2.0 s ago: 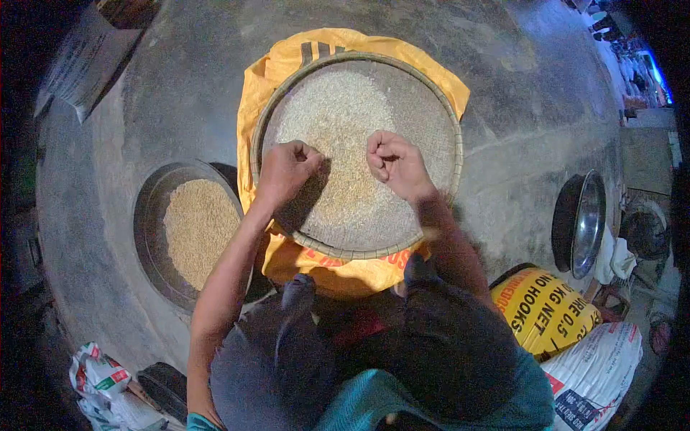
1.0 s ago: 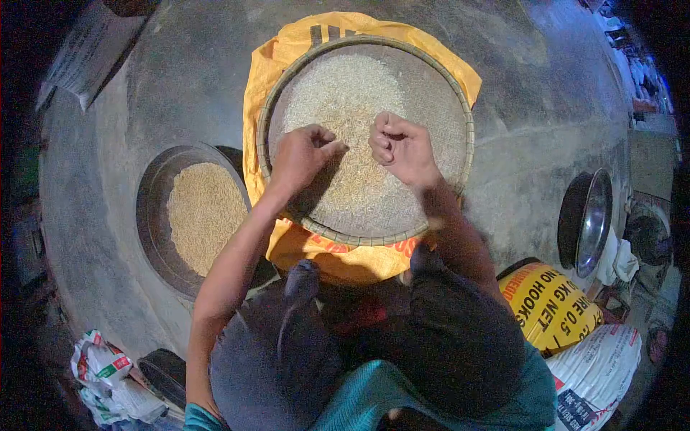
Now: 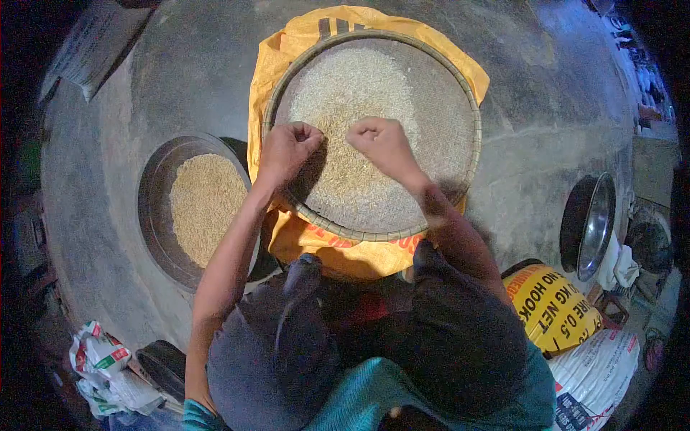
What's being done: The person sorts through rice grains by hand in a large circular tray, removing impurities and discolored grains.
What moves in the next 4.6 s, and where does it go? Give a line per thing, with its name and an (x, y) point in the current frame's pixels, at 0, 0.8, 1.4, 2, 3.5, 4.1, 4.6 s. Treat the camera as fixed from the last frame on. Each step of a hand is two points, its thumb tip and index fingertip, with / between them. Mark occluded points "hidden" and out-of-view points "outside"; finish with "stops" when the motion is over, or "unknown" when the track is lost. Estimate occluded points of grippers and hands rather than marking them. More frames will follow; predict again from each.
left hand: (317, 136)/(313, 139) (315, 129)/(319, 132) (334, 141)/(325, 145) (323, 146)/(323, 143) (328, 128)/(328, 135) (330, 131)/(328, 135) (330, 129)/(321, 125)
right hand: (354, 134)/(355, 138) (352, 144)/(354, 143) (374, 136)/(368, 137) (361, 132)/(359, 135) (388, 128)/(382, 137) (373, 132)/(368, 137) (353, 139)/(356, 136)

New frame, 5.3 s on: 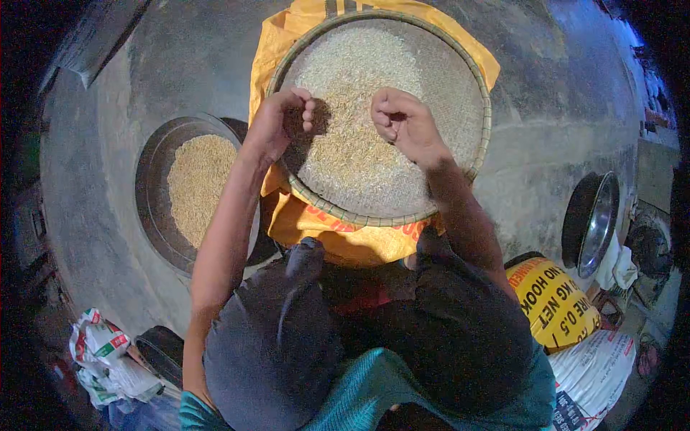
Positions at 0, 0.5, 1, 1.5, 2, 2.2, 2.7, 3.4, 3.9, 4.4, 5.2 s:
left hand: (301, 93)/(308, 96) (327, 110)/(319, 109) (313, 104)/(316, 109) (332, 112)/(324, 109) (307, 102)/(311, 108) (325, 120)/(314, 117) (307, 99)/(314, 108) (321, 104)/(321, 108) (337, 105)/(327, 104) (307, 83)/(312, 93) (337, 104)/(330, 99)
right hand: (382, 102)/(374, 115) (360, 110)/(361, 115) (344, 110)/(347, 104) (380, 100)/(376, 106) (340, 113)/(342, 107) (338, 115)/(339, 107) (369, 96)/(364, 99) (376, 97)/(376, 103) (353, 112)/(355, 106) (359, 101)/(358, 103) (354, 94)/(354, 90)

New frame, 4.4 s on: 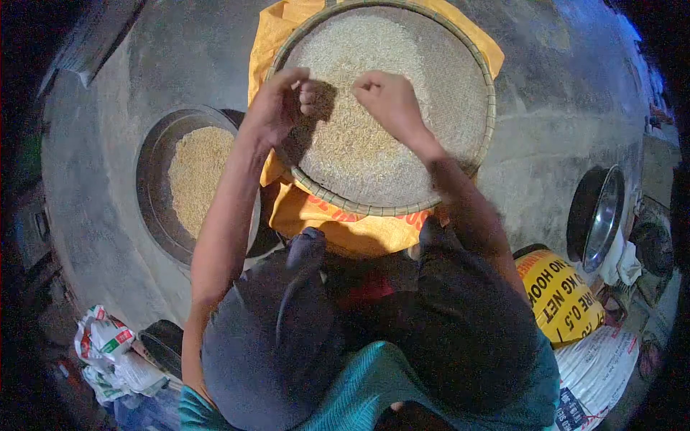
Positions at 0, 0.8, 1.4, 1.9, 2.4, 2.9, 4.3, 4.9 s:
left hand: (305, 70)/(310, 80) (337, 91)/(329, 86) (326, 83)/(327, 90) (314, 81)/(316, 87) (331, 91)/(328, 93) (317, 88)/(318, 90) (339, 105)/(335, 96) (317, 87)/(323, 91)
right hand: (359, 87)/(358, 90) (354, 81)/(354, 77) (373, 85)/(368, 86) (368, 81)/(366, 84) (351, 96)/(355, 92) (374, 94)/(374, 97) (352, 107)/(357, 104) (368, 114)/(370, 112)

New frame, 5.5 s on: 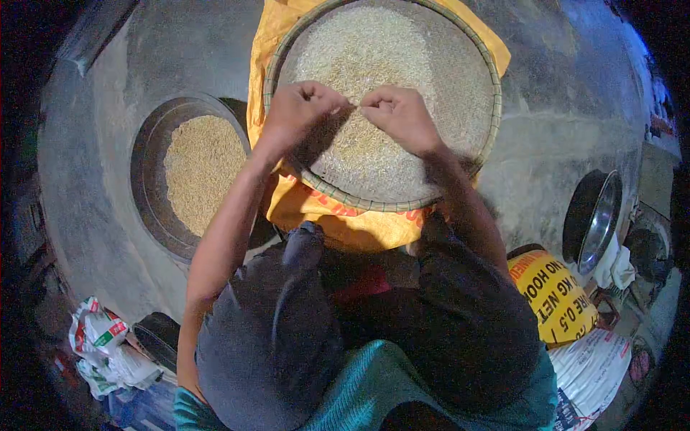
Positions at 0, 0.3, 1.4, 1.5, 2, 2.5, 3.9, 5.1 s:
left hand: (337, 100)/(334, 104) (306, 78)/(317, 90) (329, 106)/(325, 109) (331, 109)/(323, 112) (336, 112)/(334, 116) (325, 96)/(322, 116) (351, 129)/(341, 129) (354, 116)/(376, 124)
right hand: (365, 109)/(368, 110) (362, 114)/(365, 110) (366, 113)/(368, 112) (361, 118)/(366, 114) (361, 121)/(365, 120) (394, 104)/(390, 108) (367, 117)/(367, 112) (323, 154)/(324, 128)

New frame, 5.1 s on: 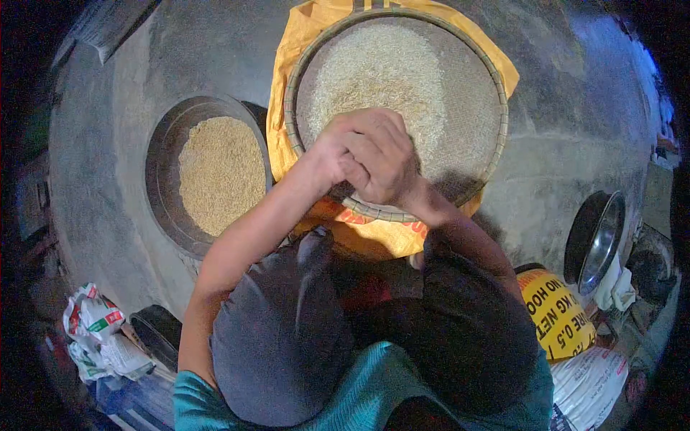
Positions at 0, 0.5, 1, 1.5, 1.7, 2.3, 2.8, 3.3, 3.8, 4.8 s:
left hand: (370, 127)/(389, 136) (208, 105)/(215, 110) (264, 112)/(259, 98) (346, 131)/(346, 119) (347, 126)/(345, 118) (356, 120)/(354, 120) (351, 124)/(357, 128) (375, 136)/(371, 137) (387, 135)/(384, 133) (378, 130)/(377, 133)
right hand: (340, 160)/(342, 136) (435, 94)/(437, 88) (410, 118)/(409, 114) (385, 140)/(387, 136) (388, 137)/(388, 135) (383, 136)/(391, 138) (395, 133)/(393, 137) (402, 133)/(403, 128) (425, 121)/(419, 129) (413, 138)/(415, 138)

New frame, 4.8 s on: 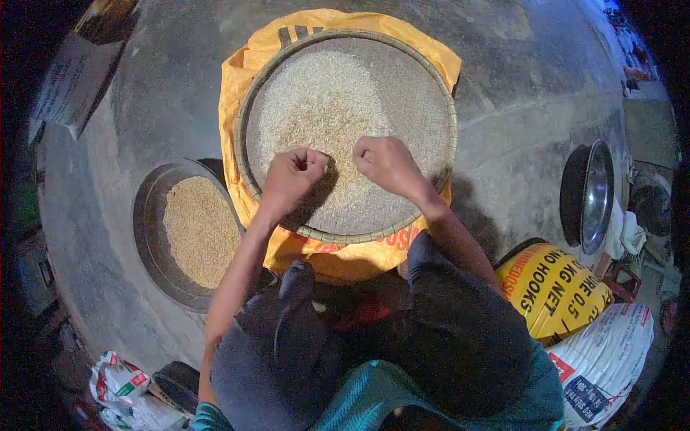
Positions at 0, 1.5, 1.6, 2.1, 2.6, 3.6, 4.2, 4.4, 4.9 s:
left hand: (322, 162)/(323, 164) (332, 169)/(327, 169) (318, 160)/(318, 163) (326, 165)/(319, 157) (315, 157)/(313, 157) (309, 172)/(304, 163) (280, 152)/(285, 156) (282, 156)/(288, 157) (311, 174)/(304, 164)
right hand: (359, 158)/(362, 157) (354, 149)/(356, 150) (348, 154)/(350, 152) (346, 152)/(347, 151) (357, 150)/(354, 154) (331, 163)/(334, 168) (325, 170)/(327, 162) (327, 164)/(327, 161) (318, 168)/(323, 162)

